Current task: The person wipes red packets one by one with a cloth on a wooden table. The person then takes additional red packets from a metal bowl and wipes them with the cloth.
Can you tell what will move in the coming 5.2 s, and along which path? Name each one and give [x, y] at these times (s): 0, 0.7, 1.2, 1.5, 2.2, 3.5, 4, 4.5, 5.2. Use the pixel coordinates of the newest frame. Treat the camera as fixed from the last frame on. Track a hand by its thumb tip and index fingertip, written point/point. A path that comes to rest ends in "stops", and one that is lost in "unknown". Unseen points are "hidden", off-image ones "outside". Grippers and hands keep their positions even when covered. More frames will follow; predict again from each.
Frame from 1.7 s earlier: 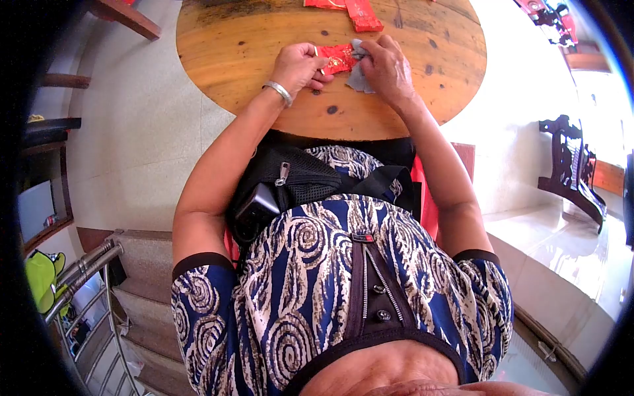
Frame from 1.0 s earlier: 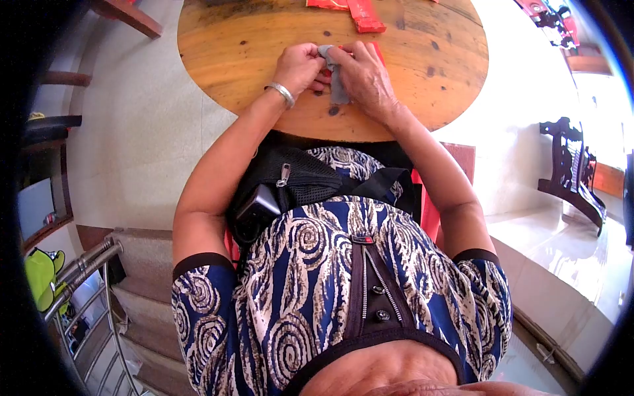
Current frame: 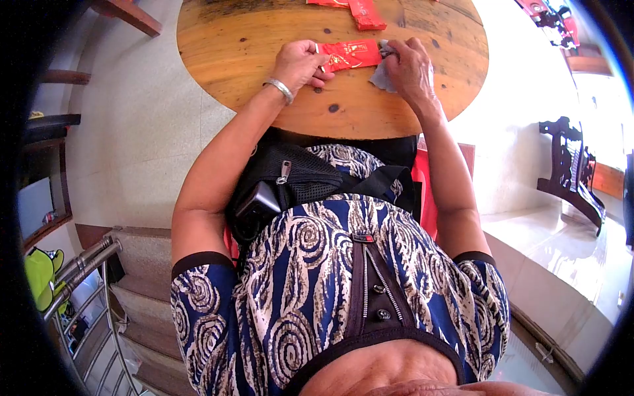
red packet with gold print: [349, 55] [336, 57] [348, 54] [343, 48] [354, 41] [329, 61] [349, 61] [336, 69] [350, 63]
small gray cloth: [383, 67] [346, 70] [369, 67] [389, 67] [363, 74] [340, 72] [377, 71] [346, 71] [380, 66]
left hand: [332, 55]/[324, 58] [330, 54]/[328, 56] [330, 54]/[325, 57] [323, 47]/[320, 50] [329, 43]/[335, 46] [332, 62]/[332, 62] stops
right hand: [391, 57]/[386, 44] [353, 60]/[344, 44] [376, 55]/[369, 43] [395, 54]/[393, 40] [370, 61]/[372, 40] [348, 61]/[340, 48] [385, 61]/[380, 48] [348, 64]/[332, 50] [386, 55]/[378, 42]

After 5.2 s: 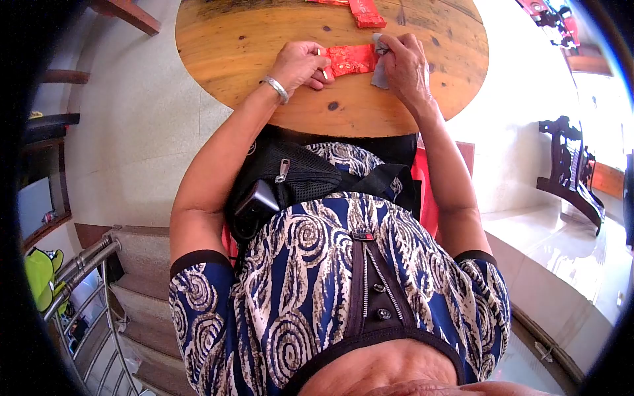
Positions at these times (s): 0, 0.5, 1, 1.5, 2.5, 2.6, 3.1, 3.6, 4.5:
red packet with gold print: [350, 59] [336, 62] [349, 58] [338, 59] [343, 56] [345, 55] [346, 56] [335, 59] [345, 56]
small gray cloth: [380, 63] [351, 69] [374, 66] [354, 71] [363, 81] [365, 82] [365, 82] [353, 71] [367, 78]
right hand: [386, 52]/[378, 39] [353, 62]/[340, 47] [378, 56]/[369, 44] [355, 71]/[344, 54] [364, 74]/[354, 61] [365, 72]/[358, 60] [364, 71]/[360, 62] [356, 61]/[346, 47] [367, 65]/[361, 56]

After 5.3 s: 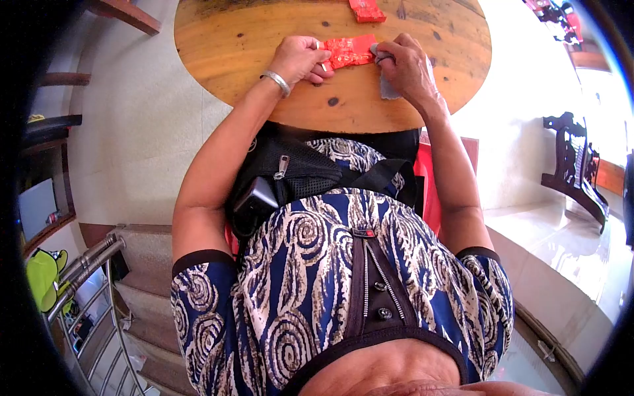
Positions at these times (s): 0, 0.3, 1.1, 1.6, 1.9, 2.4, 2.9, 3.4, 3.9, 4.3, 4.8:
red packet with gold print: [349, 51] [332, 61] [348, 52] [343, 53] [349, 52] [341, 52] [349, 52] [349, 49] [341, 53] [349, 52] [346, 44]
small gray cloth: [383, 71] [348, 71] [379, 66] [362, 69] [379, 67] [353, 76] [377, 70] [338, 69] [355, 63] [376, 67] [340, 79]
right hand: [385, 58]/[378, 48] [350, 59]/[336, 49] [380, 54]/[374, 43] [365, 58]/[354, 46] [381, 54]/[376, 44] [360, 64]/[356, 50] [383, 56]/[377, 46] [344, 59]/[332, 46] [359, 50]/[352, 37] [382, 53]/[378, 41] [346, 73]/[334, 52]

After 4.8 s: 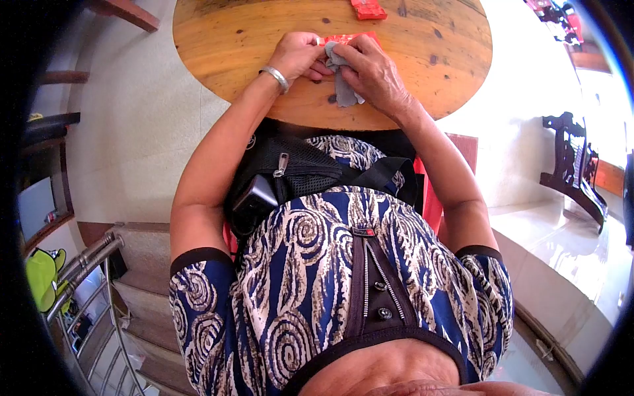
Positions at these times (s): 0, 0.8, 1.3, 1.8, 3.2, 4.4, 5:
red packet with gold print: [347, 41] [349, 47] [334, 54] [346, 51] [343, 59] [334, 54] [328, 72]
small gray cloth: [341, 76] [384, 62] [347, 60] [367, 60] [383, 68] [390, 73] [349, 66]
left hand: [328, 46]/[328, 52] [330, 48]/[324, 52] [330, 49]/[329, 52] [331, 50]/[327, 54] [330, 45]/[331, 47] [337, 44]/[339, 35] [340, 61]/[335, 53]
right hand: [347, 70]/[335, 49] [389, 52]/[388, 35] [353, 50]/[340, 35] [375, 46]/[368, 33] [378, 53]/[367, 35] [382, 59]/[369, 55] [351, 54]/[346, 39]

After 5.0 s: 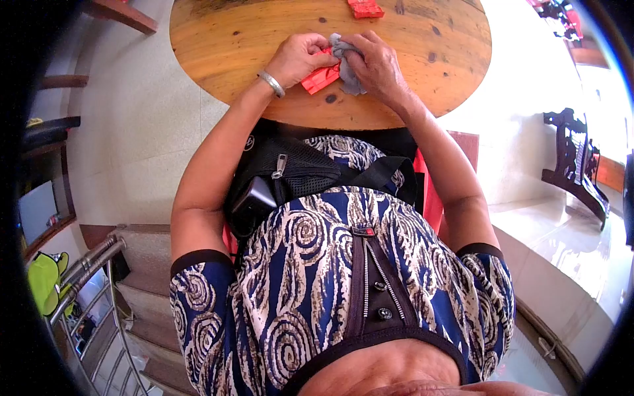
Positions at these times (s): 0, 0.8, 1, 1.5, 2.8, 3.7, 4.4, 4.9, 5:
small gray cloth: [347, 65] [366, 62] [349, 67] [367, 80] [378, 77] [371, 79] [358, 71] stops
left hand: [337, 60]/[332, 52] [324, 55]/[325, 44] stops
right hand: [348, 53]/[343, 38] [370, 50]/[360, 33] [353, 54]/[341, 40] [363, 65]/[356, 54] [371, 60]/[363, 51] [363, 60]/[356, 51] [357, 58]/[347, 45] [360, 51]/[356, 42] [362, 52]/[357, 42]

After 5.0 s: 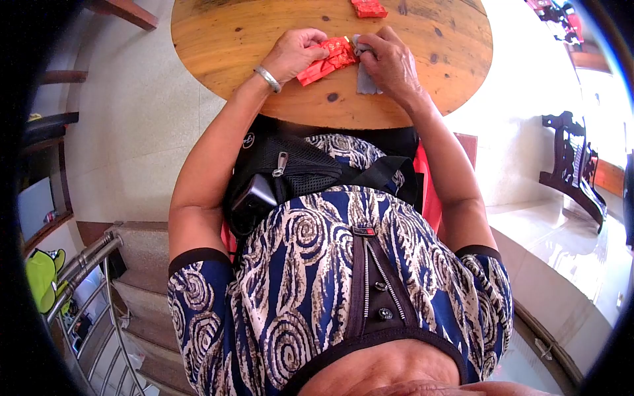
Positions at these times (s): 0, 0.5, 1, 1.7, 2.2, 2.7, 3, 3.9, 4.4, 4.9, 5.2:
red packet with gold print: [328, 60] [324, 28] [340, 51] [329, 47] [334, 46] [338, 46] [326, 48] [337, 46] stops
small gray cloth: [364, 66] [374, 59] [384, 52] [350, 58] [358, 62] [377, 54] [343, 61] [366, 69] [364, 69] [363, 68] [378, 70]
left hand: [327, 53]/[328, 43] [318, 32]/[320, 15] [338, 62]/[346, 44] [335, 62]/[330, 31] [337, 61]/[331, 32] [337, 60]/[333, 28] [337, 58]/[334, 28] [341, 60]/[334, 29] stops
right hand: [364, 51]/[360, 41] [382, 43]/[379, 30] [392, 39]/[391, 25] [358, 52]/[348, 37] [360, 51]/[354, 38] [381, 46]/[376, 32] [349, 53]/[340, 41] [366, 53]/[361, 41] [365, 56]/[359, 42] [363, 53]/[359, 42] [377, 52]/[374, 42]

